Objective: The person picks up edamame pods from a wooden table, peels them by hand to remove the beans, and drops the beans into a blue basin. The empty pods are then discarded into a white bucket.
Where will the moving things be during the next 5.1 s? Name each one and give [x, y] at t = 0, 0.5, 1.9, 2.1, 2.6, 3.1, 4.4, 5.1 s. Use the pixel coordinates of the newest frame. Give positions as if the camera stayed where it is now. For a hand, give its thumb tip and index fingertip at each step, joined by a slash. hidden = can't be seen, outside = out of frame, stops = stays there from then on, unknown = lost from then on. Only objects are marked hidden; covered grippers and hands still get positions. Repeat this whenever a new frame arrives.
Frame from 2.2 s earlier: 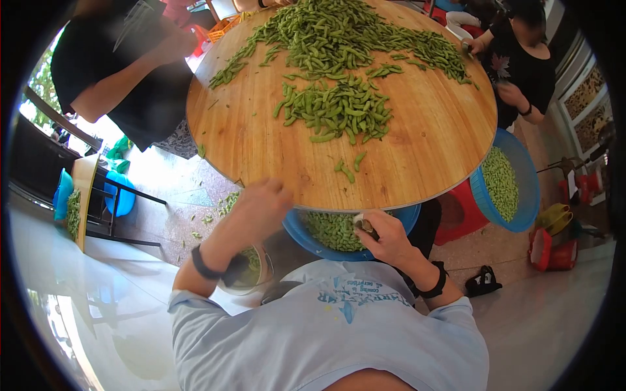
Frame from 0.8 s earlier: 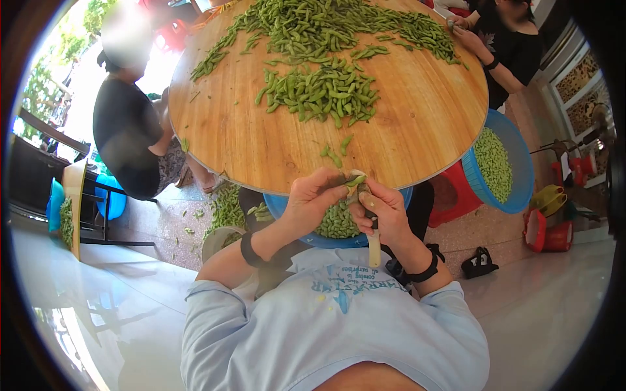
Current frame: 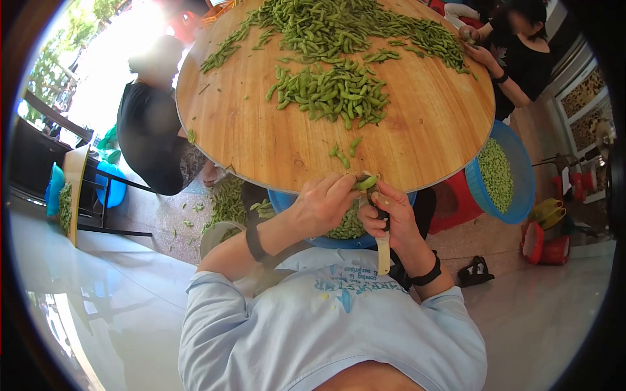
small knife with cream handle: [383, 232] [382, 218] [372, 208] [372, 208] [367, 214] [382, 224] [385, 228] [380, 217]
green edamame pod: [366, 183] [365, 179] [358, 207] [356, 205] hidden hidden hidden hidden
green edamame pod: [343, 159] [343, 159] [343, 159] [343, 159] [343, 160] [364, 176] [365, 185] [363, 184]
left hand: [352, 195]/[354, 181] [349, 188]/[352, 179] [341, 218]/[352, 207] [343, 218]/[351, 202] [324, 179]/[334, 169] [357, 183]/[362, 182] [353, 191]/[355, 189] [354, 188]/[356, 192]
right hand: [378, 194]/[366, 182] [375, 190]/[367, 177] [369, 209]/[370, 197] [367, 210]/[368, 199] [357, 215]/[355, 204] [378, 191]/[365, 172] [379, 192]/[365, 185] [371, 195]/[365, 177]

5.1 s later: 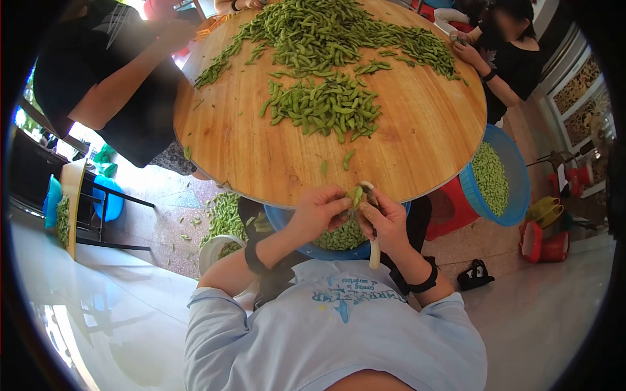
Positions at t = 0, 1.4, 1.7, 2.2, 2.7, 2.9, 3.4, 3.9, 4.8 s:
small knife with cream handle: [375, 229] [367, 219] [373, 228] [369, 233] [371, 238] [374, 237] [371, 221] [379, 214] [381, 228]
short green edamame pod: [324, 167] [324, 167] [324, 165] [353, 196] [353, 198] [352, 202] [356, 208] hidden hidden
curved green edamame pod: [347, 159] [347, 159] [347, 159] [347, 159] [347, 159] [347, 159] [347, 159] [347, 159] [360, 181]
left hand: [349, 201]/[350, 205] [283, 202]/[292, 191] [324, 171]/[321, 162] [345, 197]/[346, 195] [346, 202]/[349, 201] [343, 205]/[348, 203] [350, 205]/[353, 208] [302, 207]/[303, 200] [360, 189]/[354, 178]
right hand: [365, 208]/[359, 190] [354, 221]/[348, 206] [362, 214]/[354, 194] [362, 206]/[349, 188] [365, 211]/[350, 195] [363, 215]/[348, 200] [356, 220]/[356, 200] [364, 217]/[362, 204] [380, 199]/[367, 184]

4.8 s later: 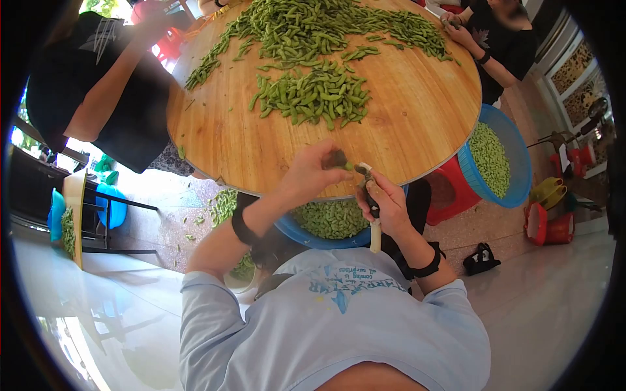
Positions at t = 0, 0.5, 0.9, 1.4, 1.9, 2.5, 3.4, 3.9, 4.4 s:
small knife with cream handle: [375, 213] [361, 220] [363, 220] [369, 223] [373, 228] [381, 201] [373, 234] [374, 234] hidden
curved green edamame pod: [349, 166] [349, 179] [347, 177] [350, 186] [348, 184] [350, 198] [344, 195] [344, 200] [326, 223]
left hand: [350, 174]/[343, 164] [340, 181]/[343, 174] [343, 180]/[342, 177] [338, 183]/[343, 179] [342, 193]/[341, 184] [345, 212]/[348, 199] [336, 202]/[341, 200] [335, 199]/[340, 195] [313, 229]/[317, 225]
right hand: [371, 184]/[358, 170] [358, 193]/[346, 173] [358, 193]/[348, 171] [363, 192]/[347, 183] [366, 190]/[351, 185] [361, 195]/[359, 187] [359, 204]/[341, 192] [355, 209]/[339, 197] [347, 230]/[328, 212]

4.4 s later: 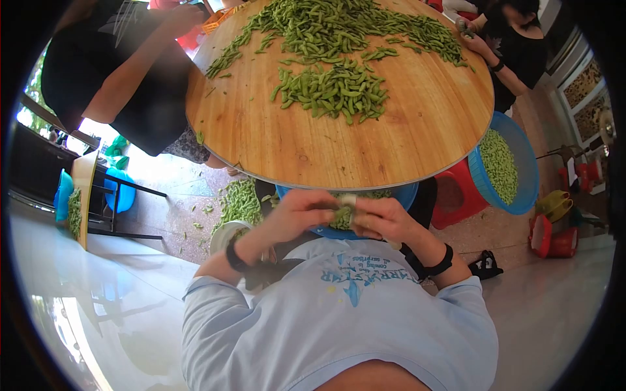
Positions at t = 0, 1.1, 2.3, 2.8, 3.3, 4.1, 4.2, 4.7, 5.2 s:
small knife with cream handle: hidden [395, 184] [387, 200] [380, 202] [393, 201] [392, 197] [392, 197] [389, 196] [395, 195]
green edamame pod: hidden [315, 122] [368, 158] [363, 165] [364, 165] [374, 160] [373, 161] [369, 164] [367, 163]
left hand: [330, 215]/[334, 212] [318, 130]/[316, 122] [357, 160]/[359, 161] [355, 165]/[358, 160] [352, 165]/[356, 148] [366, 170]/[365, 157] [366, 169]/[364, 155] [362, 167]/[363, 158] [363, 171]/[361, 160]
right hand: [362, 218]/[345, 200] [382, 162]/[369, 156] [379, 172]/[366, 157] [375, 174]/[362, 158] [385, 164]/[370, 158] [385, 168]/[371, 154] [383, 169]/[367, 157] [378, 173]/[365, 158] [382, 167]/[367, 158]

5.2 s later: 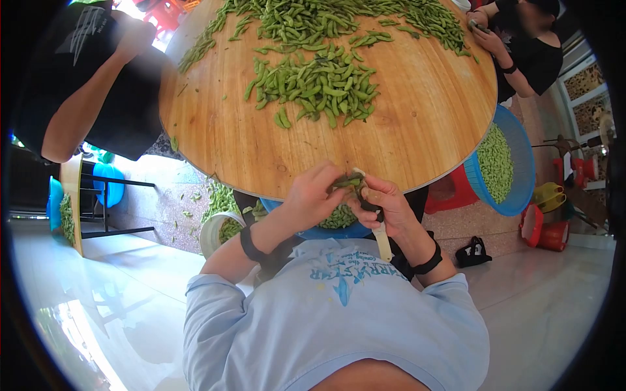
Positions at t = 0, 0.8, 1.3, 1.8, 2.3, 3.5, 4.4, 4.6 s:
small knife with cream handle: [379, 221] [371, 227] [372, 202] [364, 208] [357, 216] [364, 222] [367, 207] [368, 211]
green edamame pod: [350, 183] [347, 190] [348, 197] [339, 200] hidden hidden hidden hidden
green edamame pod: [286, 118] [286, 118] [286, 118] [286, 118] [286, 118] [344, 179] [351, 185] [348, 187]
left hand: [345, 190]/[343, 179] [337, 187]/[340, 185] [339, 210]/[342, 192] [332, 209]/[326, 183] [279, 143]/[271, 143] [332, 182]/[339, 176] [338, 190]/[341, 192] [337, 199]/[341, 181]
right hand: [366, 190]/[350, 177] [360, 198]/[343, 182] [354, 199]/[352, 189] [346, 211]/[345, 199] [348, 219]/[340, 203] [353, 194]/[340, 172] [350, 189]/[347, 183] [361, 179]/[354, 178]

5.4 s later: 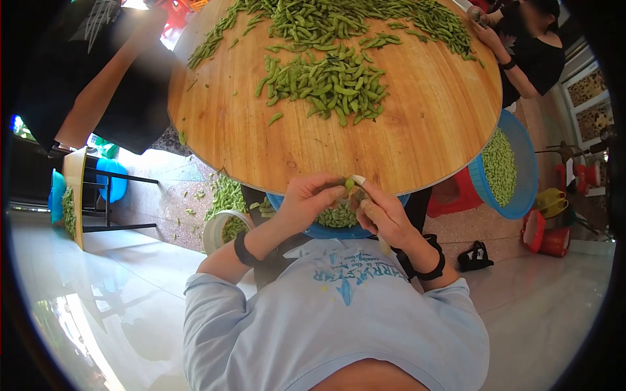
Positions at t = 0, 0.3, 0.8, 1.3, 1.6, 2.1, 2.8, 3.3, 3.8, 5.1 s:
small knife with cream handle: [377, 229] [374, 224] [374, 218] [374, 202] [353, 215] [359, 212] [371, 209] [370, 214] [372, 200] [374, 214]
green edamame pod: [350, 185] [354, 185] [355, 182] [356, 192] [339, 211] hidden hidden hidden hidden hidden
slim green edamame pod: [275, 118] [275, 118] [275, 118] [275, 118] [275, 118] [275, 118] [351, 161] [352, 173] [354, 190] hidden
left hand: [342, 192]/[346, 184] [345, 192]/[351, 183] [341, 184]/[347, 178] [346, 189]/[348, 187] [332, 214]/[339, 213] [265, 192]/[259, 189] [341, 169]/[345, 166] [342, 177]/[348, 171] [353, 183]/[356, 182] [326, 118]/[325, 113]
right hand: [365, 203]/[353, 180] [365, 199]/[351, 176] [364, 194]/[352, 174] [360, 198]/[358, 184] [346, 218]/[343, 205] [351, 216]/[352, 205] [363, 182]/[351, 160] [360, 190]/[349, 168] [358, 198]/[361, 179] [365, 216]/[367, 202]

